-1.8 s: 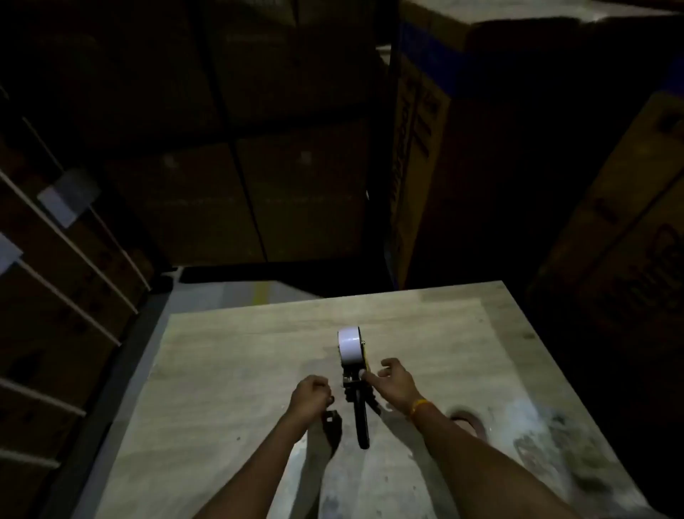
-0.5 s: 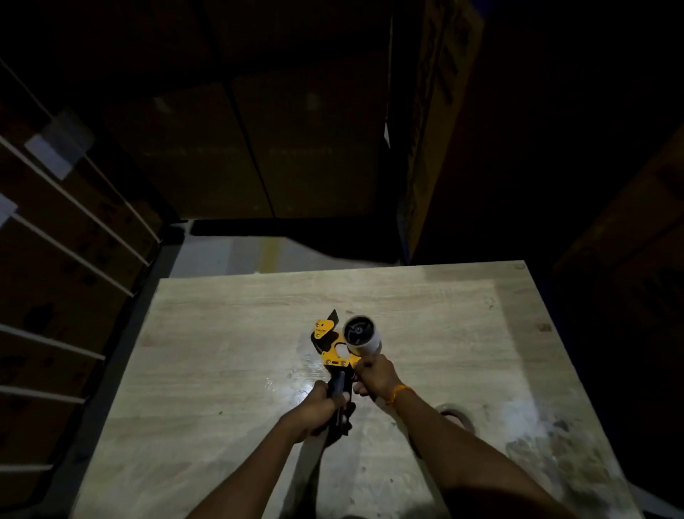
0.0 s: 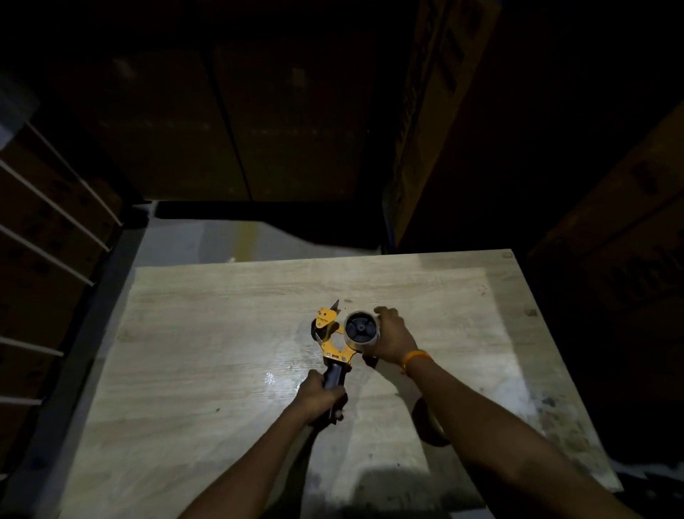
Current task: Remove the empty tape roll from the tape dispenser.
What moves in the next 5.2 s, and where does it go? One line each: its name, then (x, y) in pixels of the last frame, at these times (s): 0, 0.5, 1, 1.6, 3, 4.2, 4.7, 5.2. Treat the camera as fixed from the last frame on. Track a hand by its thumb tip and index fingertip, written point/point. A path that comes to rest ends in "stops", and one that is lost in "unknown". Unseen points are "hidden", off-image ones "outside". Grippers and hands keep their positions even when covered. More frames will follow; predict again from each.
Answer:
yellow and black tape dispenser: (338, 351) (329, 349) (329, 347) (331, 343) (334, 351) (331, 349) (324, 346) (326, 346)
left hand: (343, 396)/(328, 386) (331, 385)/(313, 373) (326, 390)/(311, 374) (329, 385)/(313, 371) (326, 391)/(311, 375) (316, 389)/(303, 370) stops
right hand: (357, 351)/(378, 314) (348, 362)/(355, 314) (352, 346)/(348, 315) (349, 350)/(358, 309) (366, 325)/(379, 338) (372, 334)/(384, 344) (358, 327)/(372, 341) (363, 337)/(372, 341)

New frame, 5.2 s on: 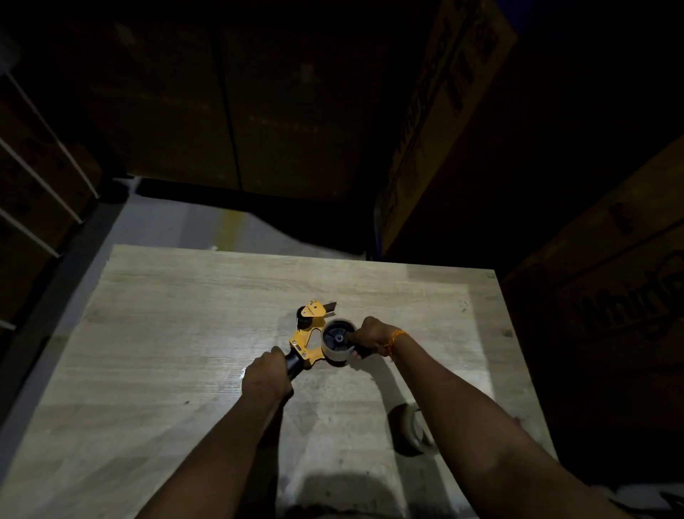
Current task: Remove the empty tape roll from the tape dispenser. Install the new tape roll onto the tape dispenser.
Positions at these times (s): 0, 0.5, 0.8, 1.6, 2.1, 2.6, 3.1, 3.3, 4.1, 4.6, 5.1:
empty cardboard tape core: (339, 341) (331, 341) (330, 341) (414, 357) stops
roll of clear packing tape: (421, 429) (421, 429) (421, 429) (421, 429) (421, 429) (422, 428) (348, 340) (335, 331) (330, 334) (334, 337) (340, 333)
left hand: (290, 386)/(278, 366) (286, 384)/(274, 365) (288, 388)/(275, 367) (294, 386)/(278, 371) (298, 402)/(279, 387) (286, 416)/(269, 402) (285, 411)/(270, 402) (283, 414)/(272, 395) (284, 417)/(274, 382) (291, 420)/(278, 386) (292, 411)/(280, 391)
right hand: (347, 341)/(354, 346) (329, 373)/(334, 319) (332, 353)/(328, 317) (400, 365)/(417, 339) (415, 426)/(436, 386) (420, 469)/(429, 418) (350, 367)/(358, 316) (333, 352)/(335, 309) (316, 348)/(337, 323) (326, 340)/(349, 323) (299, 353)/(296, 333)

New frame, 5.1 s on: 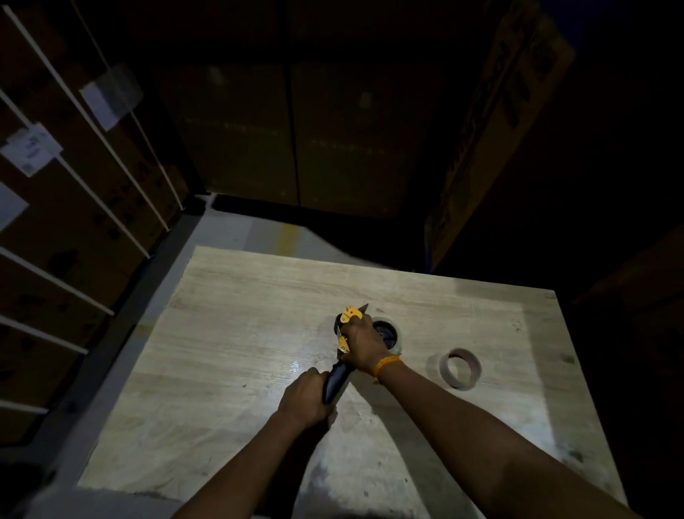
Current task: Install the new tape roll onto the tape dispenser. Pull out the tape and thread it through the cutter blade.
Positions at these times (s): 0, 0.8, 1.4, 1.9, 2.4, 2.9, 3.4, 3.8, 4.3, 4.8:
yellow and black tape dispenser: (345, 350) (352, 351) (351, 352) (359, 362) (366, 362) (367, 364) (368, 365) (367, 367) (369, 373) (385, 373)
roll of clear packing tape: (385, 337) (380, 339) (379, 338) (377, 337) (380, 337) (381, 339) (381, 337) (382, 339) (383, 345) (395, 356)
left hand: (336, 405)/(326, 385) (349, 371)/(336, 370) (348, 368)/(336, 370) (358, 376)/(350, 381) (363, 347)/(354, 354) (358, 350)/(357, 356) (360, 352)/(352, 354) (349, 371)/(343, 369) (342, 369)/(331, 365) (360, 349)/(355, 352)
right hand: (345, 352)/(343, 332) (400, 356)/(383, 317) (386, 353)/(381, 315) (369, 360)/(382, 317) (366, 370)/(395, 335) (349, 391)/(371, 386) (357, 384)/(362, 392) (362, 383)/(373, 389) (365, 388)/(373, 402) (384, 389)/(389, 405)

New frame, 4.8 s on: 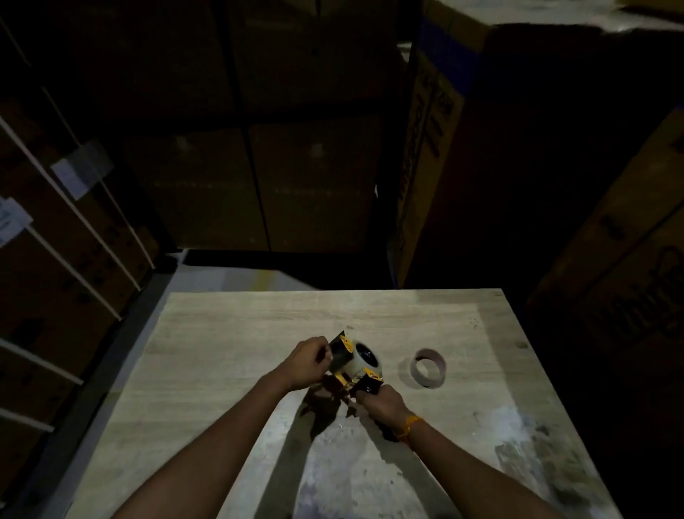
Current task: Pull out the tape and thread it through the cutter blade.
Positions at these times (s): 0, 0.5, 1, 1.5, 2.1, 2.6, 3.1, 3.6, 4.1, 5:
yellow and black tape dispenser: (356, 377) (357, 378) (358, 368) (359, 357) (355, 358) (353, 353) (352, 355) (353, 356) (352, 346) (338, 347)
roll of clear packing tape: (363, 360) (355, 372) (358, 364) (360, 355) (353, 352) (349, 345) (349, 350) (350, 349) (349, 342) (350, 330)
left hand: (330, 356)/(326, 360) (327, 351)/(330, 351) (333, 322)/(335, 316) (339, 309)/(342, 303) (331, 308)/(336, 312) (326, 305)/(335, 308) (326, 306)/(334, 310) (328, 305)/(338, 309) (314, 309)/(323, 314) (287, 381)/(300, 373)
right hand: (357, 392)/(363, 405) (357, 407)/(361, 419) (361, 399)/(360, 408) (361, 391)/(366, 401) (361, 379)/(363, 382) (363, 367)/(357, 377) (359, 362)/(364, 396) (360, 357)/(356, 396) (355, 356)/(350, 377) (335, 369)/(361, 351)

